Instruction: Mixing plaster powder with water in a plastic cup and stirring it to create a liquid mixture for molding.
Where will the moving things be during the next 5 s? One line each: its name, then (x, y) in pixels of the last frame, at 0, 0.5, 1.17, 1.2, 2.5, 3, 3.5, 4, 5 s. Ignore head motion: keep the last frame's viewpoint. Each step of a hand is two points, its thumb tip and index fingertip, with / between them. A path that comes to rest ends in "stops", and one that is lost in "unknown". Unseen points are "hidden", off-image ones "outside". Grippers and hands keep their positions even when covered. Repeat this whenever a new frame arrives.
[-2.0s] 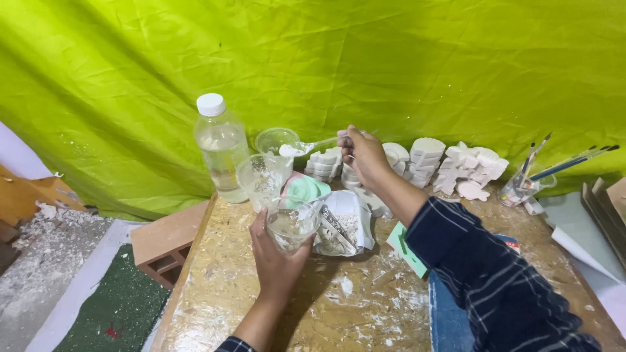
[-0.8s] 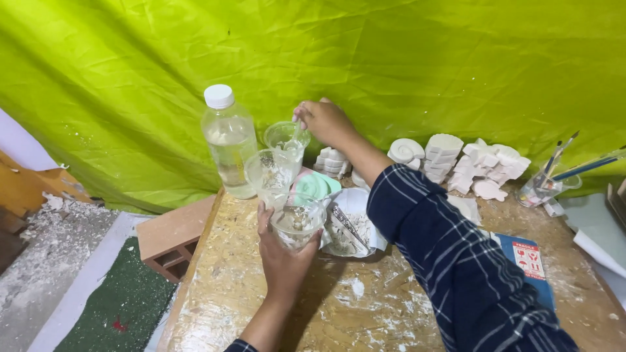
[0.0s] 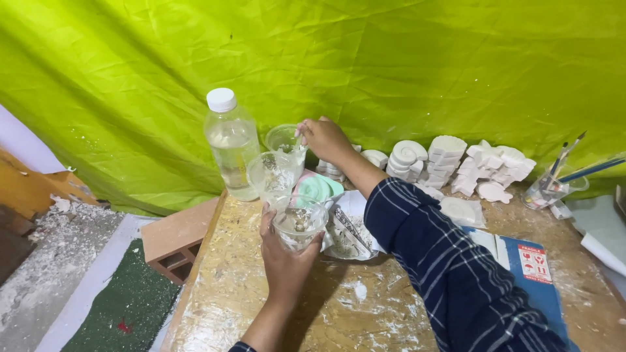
clear plastic spoon: (297, 147) (303, 142) (305, 134) (305, 133) (302, 146) (302, 145) (303, 142) (302, 130) (296, 138)
left hand: (323, 240)/(273, 211) (319, 240)/(268, 209) (322, 238)/(272, 209) (322, 238)/(272, 209) (323, 238)/(272, 210) (322, 237)/(272, 208) (323, 235)/(272, 209) (322, 235)/(260, 208) (326, 236)/(260, 206)
right hand: (301, 124)/(297, 139) (309, 116)/(308, 139) (345, 114)/(330, 122) (347, 113)/(332, 121) (303, 120)/(306, 140) (312, 113)/(308, 138) (321, 114)/(311, 136) (341, 108)/(327, 117) (314, 118)/(310, 128)

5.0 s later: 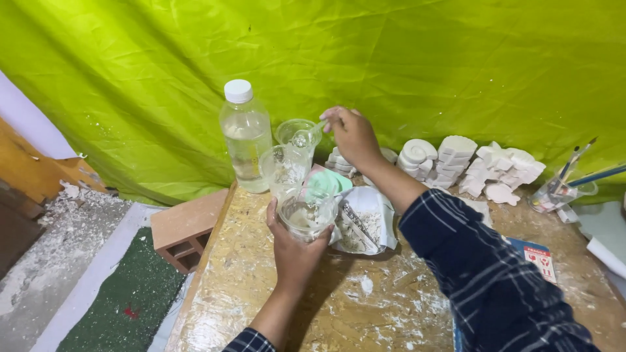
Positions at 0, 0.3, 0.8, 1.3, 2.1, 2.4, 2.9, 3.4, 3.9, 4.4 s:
clear plastic mixing cup: (307, 214) (307, 216) (304, 214) (303, 212) (332, 256) (438, 310) (451, 295) stops
clear plastic water bottle: (247, 141) (247, 141) (247, 141) (247, 141) (247, 141) (247, 141) (247, 141) (247, 141) (241, 154) (247, 270)
white bottle cap: (238, 90) (238, 90) (238, 90) (238, 90) (238, 90) (238, 90) (238, 90) (238, 90) (217, 107) (212, 224)
clear plastic spoon: (310, 133) (310, 140) (316, 126) (322, 183) hidden hidden hidden hidden hidden hidden
plaster-coated plastic spoon: hidden hidden hidden hidden (349, 259) (468, 320) (482, 304) (475, 302) stops
left hand: (337, 230)/(273, 198) (337, 231)/(276, 198) (337, 228)/(272, 198) (335, 228)/(272, 200) (362, 262)/(308, 226) (488, 342)/(442, 287) (502, 351)/(417, 259) (278, 143)/(210, 110) (242, 110)/(223, 106) (254, 244)/(224, 202)
right hand: (330, 114)/(325, 123) (315, 120)/(315, 130) (358, 110)/(344, 115) (360, 138)/(346, 158) (430, 207)/(428, 177) (478, 337)/(478, 298) (521, 300)/(505, 262) (556, 257)/(549, 241) (548, 262)/(539, 246) (611, 292)/(611, 277)

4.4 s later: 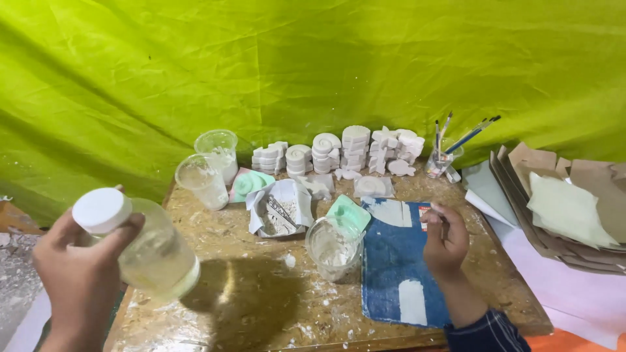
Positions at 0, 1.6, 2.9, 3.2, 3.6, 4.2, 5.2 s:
clear plastic water bottle: (149, 249) (422, 330) (447, 204) (452, 217) (424, 229) (405, 219) (395, 216)
white bottle cap: (101, 210) (431, 297) (468, 191) (465, 190) (291, 198) hidden hidden
left hand: (138, 220)/(112, 193) (443, 315)/(445, 282) (480, 206)/(475, 180) (479, 196)/(471, 180) (311, 195)/(313, 191) (314, 228)/(307, 244) (318, 234)/(308, 250)
right hand: (433, 218)/(433, 208) outside/(364, 318) (409, 247)/(467, 205) (402, 245)/(461, 201) (408, 252)/(450, 202) (405, 237)/(412, 193) (394, 231)/(395, 190)

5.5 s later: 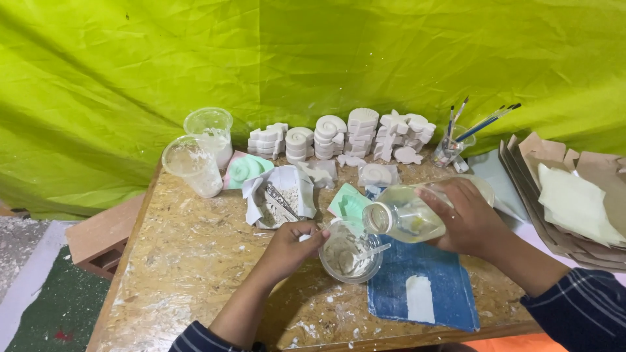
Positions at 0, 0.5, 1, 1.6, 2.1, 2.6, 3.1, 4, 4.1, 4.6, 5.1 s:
clear plastic water bottle: (421, 210) (424, 207) (405, 201) (452, 257) (340, 325) (250, 278) (264, 272) (254, 281) (255, 283) (262, 290) (252, 290)
white bottle cap: hidden hidden hidden (270, 227) (258, 284) (211, 258) (247, 237) (241, 258) (240, 264) (246, 266) (231, 267)
left hand: (328, 232)/(318, 249) (325, 225)/(316, 247) (324, 223)/(316, 244) (273, 225)/(265, 201) (259, 316)/(235, 305) (219, 284)/(203, 280) (243, 266)/(247, 258) (204, 271)/(216, 223) (276, 296)/(234, 231) (288, 296)/(264, 216) (265, 284)/(249, 234)
right hand: (416, 229)/(417, 189) (414, 226)/(413, 192) (406, 229)/(422, 176) (440, 282)/(491, 231) outside/(336, 266) (225, 327)/(246, 243) (242, 317)/(268, 235) (247, 322)/(264, 243) (249, 331)/(270, 245) (245, 331)/(251, 251) (246, 345)/(244, 251)

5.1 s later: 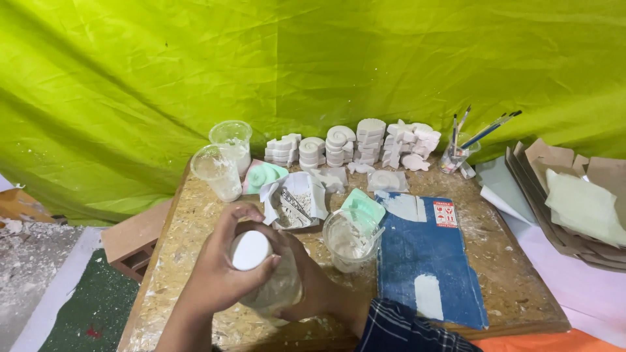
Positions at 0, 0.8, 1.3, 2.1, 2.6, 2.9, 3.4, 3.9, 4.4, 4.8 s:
clear plastic mixing cup: (350, 241) (350, 241) (350, 241) (350, 241) (358, 228) (349, 233) (350, 238) (351, 240) (353, 241) (353, 245)
clear plastic water bottle: (268, 278) (157, 134) (186, 135) (181, 131) stops
white bottle cap: (250, 250) (124, 74) (157, 84) (160, 91) stops
plaster-coated plastic spoon: (372, 241) (372, 241) (372, 241) (372, 241) (370, 234) (357, 239) (359, 246) (357, 248) stops
left hand: (280, 262)/(265, 220) (138, 74)/(100, 59) (169, 79)/(138, 72) (331, 269)/(303, 196) (367, 251)/(345, 208) (360, 258)/(341, 211) (360, 263)/(347, 215) (360, 263)/(347, 220) (362, 266)/(347, 221) (360, 268)/(348, 225)
right hand: (264, 315)/(261, 239) (271, 327)/(268, 291) unknown

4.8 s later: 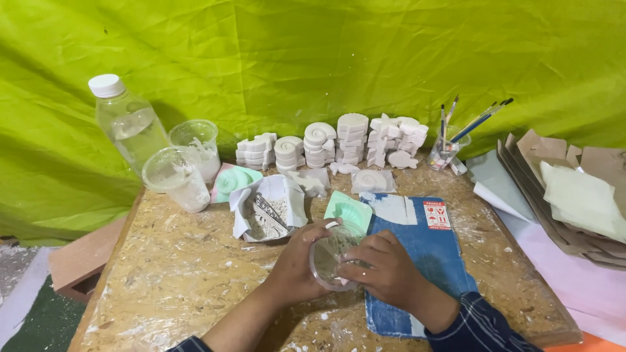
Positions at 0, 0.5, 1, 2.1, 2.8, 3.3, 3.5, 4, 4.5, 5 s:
plaster-coated plastic spoon: (343, 268) (339, 265) (333, 259) (335, 263) (338, 264) (336, 269) (338, 269) (338, 273) (338, 270) (351, 267)
right hand: (342, 272)/(340, 270) (353, 260)/(335, 263) (342, 257)/(331, 256) (338, 262)/(336, 255) (354, 258)/(340, 263) (352, 258)/(336, 266) (353, 256)/(338, 265) (357, 265)/(335, 269) (356, 259)/(335, 265) (357, 261)/(351, 255)

